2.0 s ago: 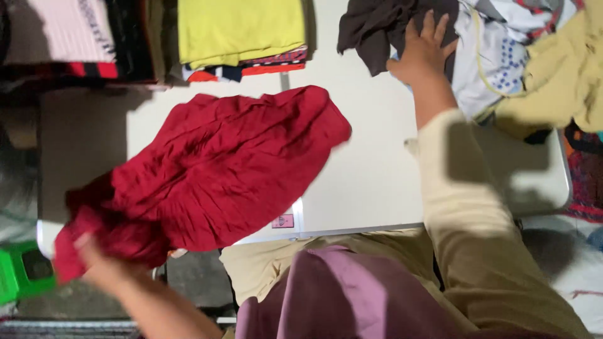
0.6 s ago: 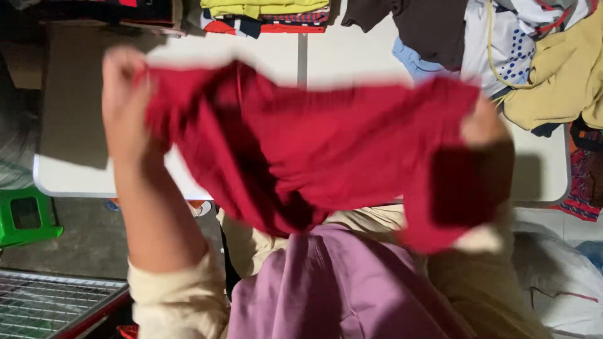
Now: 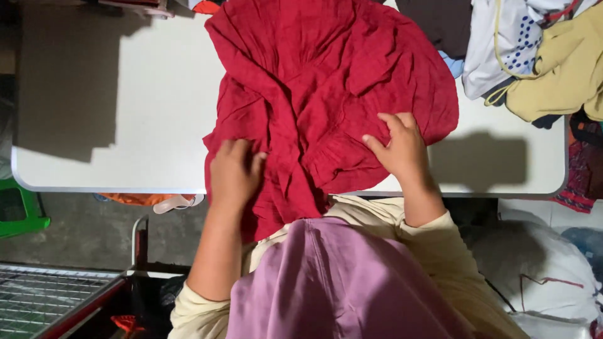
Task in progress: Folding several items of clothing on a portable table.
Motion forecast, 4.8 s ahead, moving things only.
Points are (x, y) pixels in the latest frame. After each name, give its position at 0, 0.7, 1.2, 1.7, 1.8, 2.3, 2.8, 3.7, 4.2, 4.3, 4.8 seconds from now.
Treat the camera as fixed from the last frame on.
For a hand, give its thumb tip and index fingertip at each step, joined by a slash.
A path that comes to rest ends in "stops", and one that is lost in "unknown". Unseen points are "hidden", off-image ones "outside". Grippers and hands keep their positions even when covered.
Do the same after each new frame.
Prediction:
red dress: (320, 104) (376, 127) (378, 118) (315, 114) (312, 115) (323, 123) (342, 118) (333, 129) (384, 120) (384, 127) (374, 125)
left hand: (264, 157)/(244, 143) (267, 163)/(245, 145) (223, 147)/(220, 152) (227, 136)/(204, 128) (241, 145)/(215, 130) (217, 164)/(202, 150) (248, 96)/(247, 94) (242, 192)/(238, 179) (268, 175)/(256, 142) (274, 174)/(260, 143) (272, 149)/(269, 134)
right hand: (365, 138)/(385, 112) (482, 125)/(497, 106) (366, 162)/(366, 151) (376, 101)/(393, 82) (371, 117)/(389, 95) (439, 102)/(446, 88) (477, 89)/(484, 73) (322, 185)/(320, 156) (458, 132)/(467, 115) (496, 139)/(508, 124) (436, 151)/(454, 120)

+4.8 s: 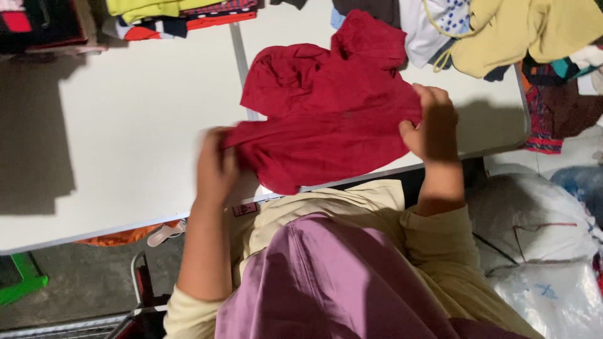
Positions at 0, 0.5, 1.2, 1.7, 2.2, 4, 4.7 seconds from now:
red dress: (334, 108) (339, 106) (365, 89) (454, 33) (269, 90) outside (280, 77)
left hand: (240, 150)/(235, 137) (261, 147)/(249, 137) (338, 165)/(335, 156) (406, 73)/(411, 76) (134, 184)/(145, 168) outside (109, 179)/(106, 179)
right hand: (403, 122)/(413, 87) (422, 108)/(424, 99) (451, 67)/(470, 56) outside (169, 174)/(143, 133) outside (421, 146)/(413, 132)

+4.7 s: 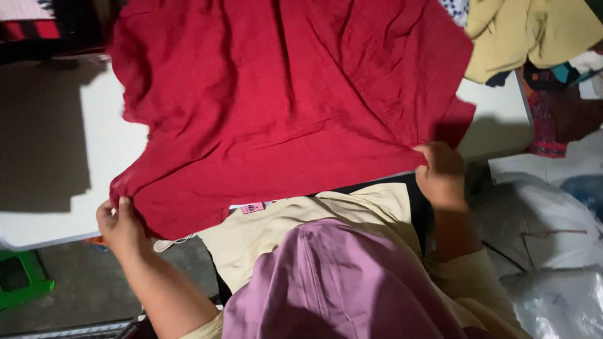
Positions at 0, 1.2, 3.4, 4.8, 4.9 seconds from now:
red dress: (287, 99) (283, 111) (291, 100) (297, 89) (290, 85)
left hand: (122, 200)/(119, 201) (101, 231)/(95, 234) (91, 72)/(27, 53) (122, 189)/(115, 191) (111, 194)/(104, 194)
right hand: (428, 162)/(420, 149) (461, 132)/(496, 121) unknown

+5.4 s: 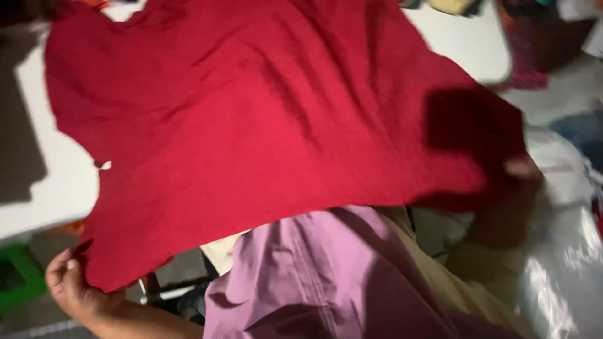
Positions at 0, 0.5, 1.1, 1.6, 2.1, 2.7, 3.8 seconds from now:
red dress: (269, 118) (231, 92) (227, 90) (230, 92) (227, 93) (229, 92) (237, 102)
left hand: (72, 267)/(64, 261) (34, 217)/(45, 209) (102, 218)/(87, 227) (58, 245)/(36, 252) (66, 242)/(67, 247) (43, 230)/(42, 232) (101, 247)/(103, 248)
right hand: (539, 159)/(541, 123) (463, 4)/outside (394, 80)/(411, 74) (458, 67)/(473, 53) (411, 80)/(429, 76) (389, 94)/(391, 93) (374, 112)/(393, 88)

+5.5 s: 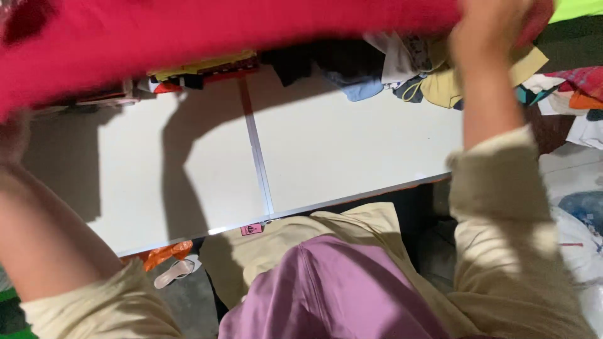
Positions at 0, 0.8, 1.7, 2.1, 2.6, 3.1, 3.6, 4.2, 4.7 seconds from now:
red dress: (254, 24) (291, 132) (269, 138) (259, 140) (293, 144) (288, 139) (286, 133) (289, 136) (291, 141)
right hand: (457, 25)/(435, 4) (409, 186)/(387, 159) (406, 133)/(426, 107) (304, 166)/(311, 137) (383, 134)/(376, 112) (416, 100)/(416, 93) (416, 167)/(413, 148) (419, 76)/(436, 64) (473, 86)/(488, 64)

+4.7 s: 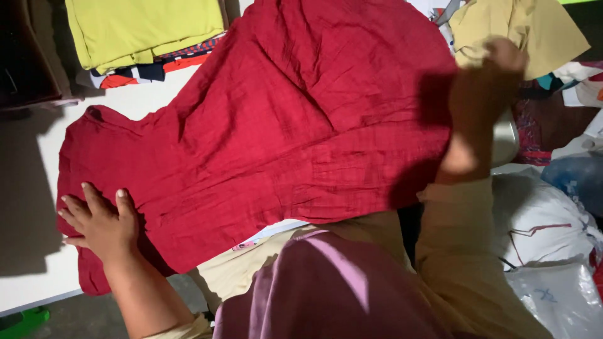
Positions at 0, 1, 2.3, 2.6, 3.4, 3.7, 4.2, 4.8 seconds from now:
red dress: (273, 141) (256, 154) (245, 186) (245, 187) (270, 184) (264, 183) (258, 184) (249, 187)
left hand: (123, 191)/(85, 184) (58, 151)/(52, 153) (56, 284)/(54, 281) (59, 219)/(50, 226) (101, 214)/(55, 212) (87, 216)/(43, 218) (77, 220)/(38, 222) (313, 174)/(302, 143)
right hand: (468, 72)/(485, 47) (194, 108)/(187, 97) (451, 143)/(437, 128) (417, 208)/(401, 185) (373, 131)/(382, 129) (370, 78)/(374, 79) (429, 66)/(438, 63) (418, 72)/(434, 61)

